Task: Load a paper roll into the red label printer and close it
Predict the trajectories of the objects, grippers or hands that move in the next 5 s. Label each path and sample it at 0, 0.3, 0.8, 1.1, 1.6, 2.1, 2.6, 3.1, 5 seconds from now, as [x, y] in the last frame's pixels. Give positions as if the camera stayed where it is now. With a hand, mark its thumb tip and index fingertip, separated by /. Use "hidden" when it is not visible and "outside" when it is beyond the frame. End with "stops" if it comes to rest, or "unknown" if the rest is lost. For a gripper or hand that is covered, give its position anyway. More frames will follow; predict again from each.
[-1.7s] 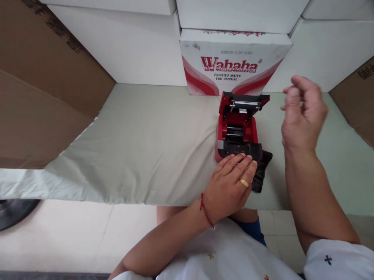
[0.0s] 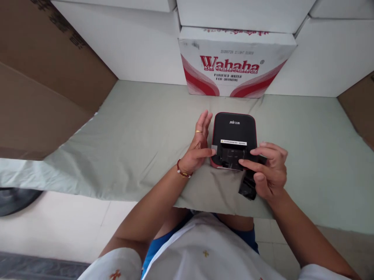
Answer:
black paper roll with white core: [233, 156] [233, 156] [233, 156] [233, 156] [230, 136] [235, 133] [294, 165] [273, 168] [282, 164]
left hand: [218, 156]/[208, 111] [216, 152]/[210, 113] [218, 147]/[215, 118] [216, 145]/[216, 121] [217, 145]/[216, 121] [217, 145]/[217, 121] [216, 145]/[217, 122] [215, 145]/[215, 122] [231, 172]/[247, 163]
right hand: [259, 173]/[238, 162] [254, 170]/[238, 162] [255, 169]/[240, 165] [244, 131]/[240, 137] [239, 134]/[238, 133] [235, 135]/[230, 127] [297, 163]/[288, 154] [261, 163]/[255, 157] unknown

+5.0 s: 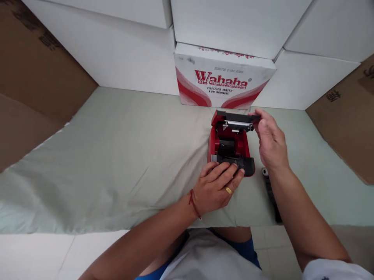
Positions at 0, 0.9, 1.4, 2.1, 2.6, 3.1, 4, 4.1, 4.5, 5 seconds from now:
black paper roll with white core: [269, 179] [269, 179] [269, 179] [269, 179] [269, 179] [269, 179] [262, 164] [262, 163] [227, 140] [233, 159]
black paper roll with white core: [227, 145] [227, 145] [227, 145] [227, 145] [226, 144] [274, 171] [253, 190] stops
left hand: [232, 182]/[247, 172] [209, 155]/[214, 140] [217, 158]/[204, 123] [214, 158]/[210, 129] [215, 158]/[212, 130] [214, 157]/[211, 131] [215, 157]/[212, 131] [215, 157]/[211, 131] [224, 179]/[227, 159] [230, 179]/[244, 164]

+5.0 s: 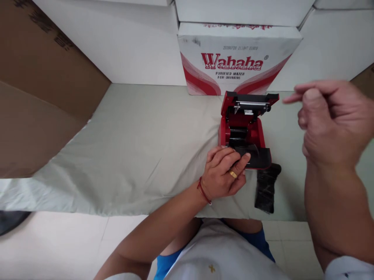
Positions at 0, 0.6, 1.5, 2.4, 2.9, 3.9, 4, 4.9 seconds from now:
left hand: [242, 172]/[258, 155] [240, 172]/[250, 168] [224, 150]/[217, 124] [225, 151]/[217, 117] [225, 150]/[221, 119] [225, 148]/[221, 120] stops

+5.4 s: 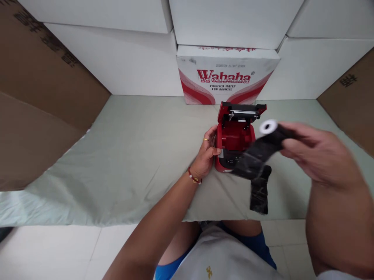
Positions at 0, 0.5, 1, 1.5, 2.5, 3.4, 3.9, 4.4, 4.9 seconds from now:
black paper roll with white core: [275, 134] [281, 173] [281, 196] stops
black paper roll with white core: [260, 187] [260, 187] [289, 172] [234, 139] [242, 150] stops
left hand: [222, 150]/[218, 127] [220, 147]/[218, 127] [207, 150]/[208, 142] [245, 190]/[260, 171] [249, 184]/[261, 168] [228, 143]/[222, 116] [223, 151]/[220, 117] [226, 155]/[218, 116] [225, 154]/[217, 117]
right hand: [279, 140]/[270, 127] [275, 164]/[270, 160] [284, 174]/[277, 157] [237, 139]/[231, 134] [265, 151]/[252, 141] [262, 152]/[251, 148] [268, 173]/[244, 166] [262, 168]/[247, 165] [255, 138]/[246, 135]

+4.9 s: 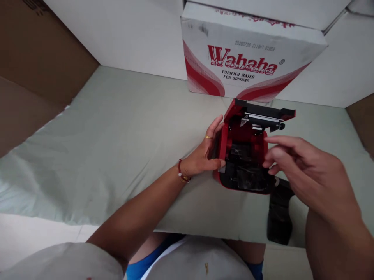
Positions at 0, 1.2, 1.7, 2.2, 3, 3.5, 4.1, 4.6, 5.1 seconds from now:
black paper roll with white core: [282, 194] [282, 194] [285, 190] [342, 275] [242, 146] [249, 174] stops
black paper roll with white core: [241, 152] [290, 210] [259, 209] stops
left hand: [227, 168]/[224, 115] [227, 166]/[230, 117] [227, 166]/[229, 118] [227, 166]/[230, 118] [227, 166]/[229, 118] [228, 164]/[230, 120] [247, 190]/[265, 195] [246, 186]/[258, 196] [245, 187]/[256, 193]
right hand: [270, 155]/[257, 147] [300, 218]/[289, 199] [285, 187]/[283, 177] [358, 264]/[316, 220] [245, 145]/[239, 129] [257, 198]/[247, 189] [277, 183]/[266, 169] [299, 155]/[271, 127] [273, 174]/[258, 166]

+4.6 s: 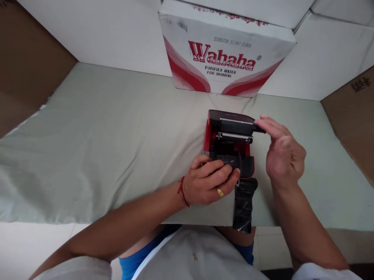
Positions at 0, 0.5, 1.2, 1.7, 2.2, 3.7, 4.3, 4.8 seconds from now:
black paper roll with white core: [227, 158] [227, 158] [227, 158] [227, 158] [227, 158] [266, 187] stops
black paper roll with white core: [245, 193] [245, 193] [245, 193] [245, 193] [245, 193] [245, 193] [242, 146] [226, 143]
left hand: [230, 174]/[240, 180] [229, 175]/[238, 178] [207, 162]/[204, 114] [209, 161]/[208, 112] [207, 160]/[207, 113] [206, 155]/[210, 116] stops
right hand: [270, 139]/[249, 117] [253, 161]/[239, 154] [250, 189]/[235, 169] [247, 181]/[233, 172] [248, 139]/[238, 136] [258, 184]/[253, 176] [246, 151]/[239, 136] [229, 136]/[223, 125]

